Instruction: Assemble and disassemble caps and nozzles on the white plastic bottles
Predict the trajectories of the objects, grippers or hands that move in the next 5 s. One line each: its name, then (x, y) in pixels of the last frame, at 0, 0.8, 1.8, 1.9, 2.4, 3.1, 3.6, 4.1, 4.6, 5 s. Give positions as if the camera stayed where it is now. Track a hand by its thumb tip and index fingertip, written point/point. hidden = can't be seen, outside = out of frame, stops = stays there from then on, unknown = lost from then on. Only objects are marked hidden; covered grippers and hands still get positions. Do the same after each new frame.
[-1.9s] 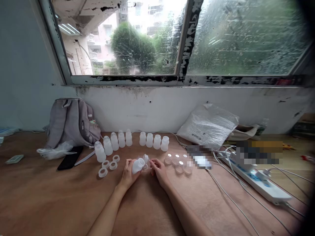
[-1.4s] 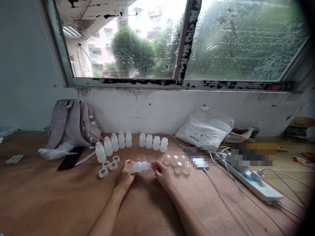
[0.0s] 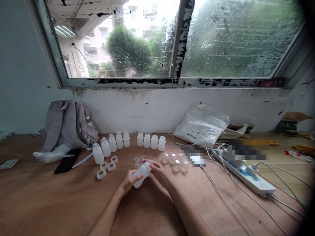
white plastic bottle: (140, 176) (149, 176) (141, 169) (141, 170) (142, 170) (142, 172) (136, 165) (133, 140) stops
white screw ring with nozzle: (147, 167) hidden (146, 163) (147, 163) (148, 164) (148, 167) (141, 159) (134, 136) stops
clear plastic cap: (165, 159) (165, 159) (161, 159) (157, 159) (152, 162) (149, 165) (142, 157) (135, 134) (132, 133) (133, 131)
left hand: (143, 174)/(143, 177) (151, 181)/(150, 170) (142, 175)/(139, 167) (142, 175)/(139, 166) (142, 175)/(141, 166) (143, 177)/(141, 169) (138, 170)/(135, 163) (124, 165)/(123, 157) (124, 167)/(124, 160) (128, 169)/(130, 165)
right hand: (151, 163)/(146, 162) (151, 162)/(151, 164) (160, 157)/(161, 155) (161, 157)/(161, 154) (156, 159)/(155, 157) (152, 161)/(152, 161) (143, 154)/(144, 154) (134, 135)/(133, 131) (133, 135)/(132, 130) (137, 139)/(136, 132)

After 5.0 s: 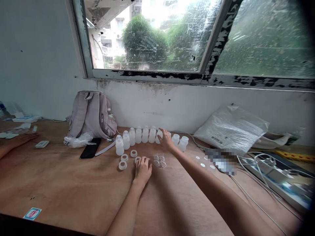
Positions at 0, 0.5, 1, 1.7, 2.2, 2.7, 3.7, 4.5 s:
white screw ring: (138, 161) (151, 166) (156, 163) (159, 165) (163, 169) stops
left hand: (150, 165)/(152, 161) (155, 168)/(155, 160) (160, 167)/(156, 157) (162, 170)/(160, 161) (167, 172)/(163, 161) (166, 173)/(165, 168) (163, 174)/(165, 171) (161, 169)/(162, 167)
right hand: (159, 136)/(158, 129) (167, 168)/(164, 163) (166, 168)/(166, 165) (165, 169)/(165, 163) (164, 169)/(164, 165) (164, 168)/(168, 169) (166, 172)/(168, 171) (166, 170)/(165, 170)

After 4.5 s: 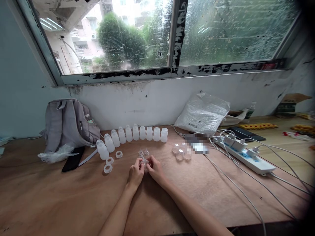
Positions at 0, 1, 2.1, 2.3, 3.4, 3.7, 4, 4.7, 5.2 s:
white plastic bottle: (143, 133) (143, 133) (158, 158) (155, 157) (147, 163) stops
white screw ring: (145, 163) (132, 156) (129, 157) (130, 157) (138, 160) stops
clear silicone nozzle: (145, 163) (132, 156) (129, 157) (130, 157) hidden hidden hidden hidden (133, 159)
left hand: (143, 163)/(144, 162) (132, 156)/(131, 152) (126, 156)/(126, 153) (128, 157)/(127, 153) (133, 157)/(135, 156) (134, 158)/(134, 155) (134, 158)/(134, 155) (134, 158)/(133, 158) (133, 158)/(129, 154)
right hand: (147, 163)/(147, 164) (146, 137)/(146, 131) (156, 151)/(159, 146) (151, 161)/(157, 150) (148, 166)/(146, 157) (148, 166)/(146, 157) (148, 166)/(146, 157) (148, 167)/(146, 157) (147, 169)/(145, 158)

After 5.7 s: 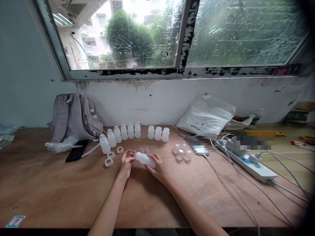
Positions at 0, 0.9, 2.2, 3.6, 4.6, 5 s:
white plastic bottle: (147, 162) (146, 163) (141, 169) (141, 160) (145, 165) (144, 165)
white screw ring: (138, 156) (139, 158) (134, 162) (146, 152) (153, 161) (152, 161)
clear silicone nozzle: (134, 154) hidden (128, 156) (148, 147) (156, 159) hidden
clear plastic cap: (179, 156) (179, 156) (179, 156) (168, 152) (156, 159) (154, 161)
left hand: (135, 155)/(131, 151) (137, 154)/(140, 153) (135, 155)/(136, 159) (143, 159)/(141, 154) (149, 166)/(147, 160) (149, 167)/(146, 161)

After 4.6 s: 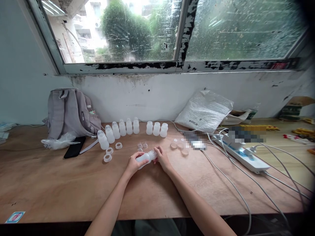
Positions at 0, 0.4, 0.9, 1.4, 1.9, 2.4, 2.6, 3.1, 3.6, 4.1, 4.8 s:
white plastic bottle: (143, 160) (142, 160) (142, 158) (141, 127) stops
white screw ring: (151, 155) (151, 156) (148, 153) (141, 123) stops
clear plastic cap: (155, 154) (153, 156) (150, 151) (141, 120) stops
white screw ring: (107, 158) (107, 158) (107, 158) (107, 158) (107, 158) (107, 158) (112, 156) (124, 152) (128, 153) (129, 151) (138, 153)
white screw ring: (109, 151) (109, 151) (109, 151) (109, 151) (109, 151) (109, 151) (115, 151) (128, 150) (130, 148) stops
clear silicone nozzle: (140, 150) (140, 150) (140, 150) (140, 150) (140, 150) (140, 150) (140, 150) (140, 150) (140, 151) (140, 151) (142, 157)
left hand: (148, 161)/(145, 155) (148, 161)/(145, 156) (145, 157)/(143, 152) (130, 147)/(131, 147) (130, 151)/(129, 147) (125, 152)/(123, 145) (120, 151)/(113, 145) (128, 155)/(128, 145) (131, 154)/(129, 150) (133, 153)/(130, 147) (135, 150)/(138, 150)
right hand: (154, 148)/(154, 151) (153, 150)/(151, 154) (148, 146)/(149, 148) (139, 125)/(140, 121) (140, 123)/(142, 118) (144, 124)/(144, 118) (146, 136)/(144, 131) (142, 158)/(140, 150) (141, 159)/(139, 152) (141, 159)/(138, 153) (145, 156)/(144, 155)

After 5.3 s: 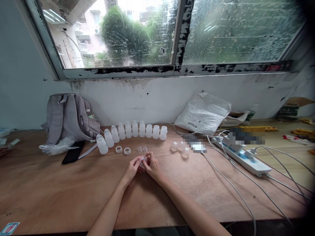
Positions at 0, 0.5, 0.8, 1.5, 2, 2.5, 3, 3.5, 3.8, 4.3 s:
white plastic bottle: (149, 131) (149, 131) (149, 131) (149, 131) (149, 131) (149, 131) (148, 131) (150, 144) (150, 154) (146, 155)
white screw ring: (143, 161) (143, 161) (143, 160) (141, 161) (140, 161) (135, 157) (130, 153) (130, 152) (131, 152) (134, 152)
clear silicone nozzle: (144, 161) (143, 161) (143, 160) (141, 161) (140, 161) (135, 157) (131, 153) (132, 152) stops
left hand: (141, 158)/(145, 157) (140, 159)/(145, 157) (141, 159)/(145, 157) (139, 159)/(142, 156) (139, 163)/(143, 157) (135, 158)/(135, 153) (130, 154)/(129, 149) (125, 153)/(130, 149) (125, 153)/(130, 149) (128, 153)/(131, 148)
right hand: (144, 161)/(145, 158) (143, 160)/(147, 162) (143, 160)/(146, 162) (142, 159)/(142, 160) (142, 160)/(142, 161) (148, 150)/(147, 144) (149, 131)/(149, 128) (150, 139)/(151, 139) (151, 151)/(153, 144) (146, 162)/(148, 150)

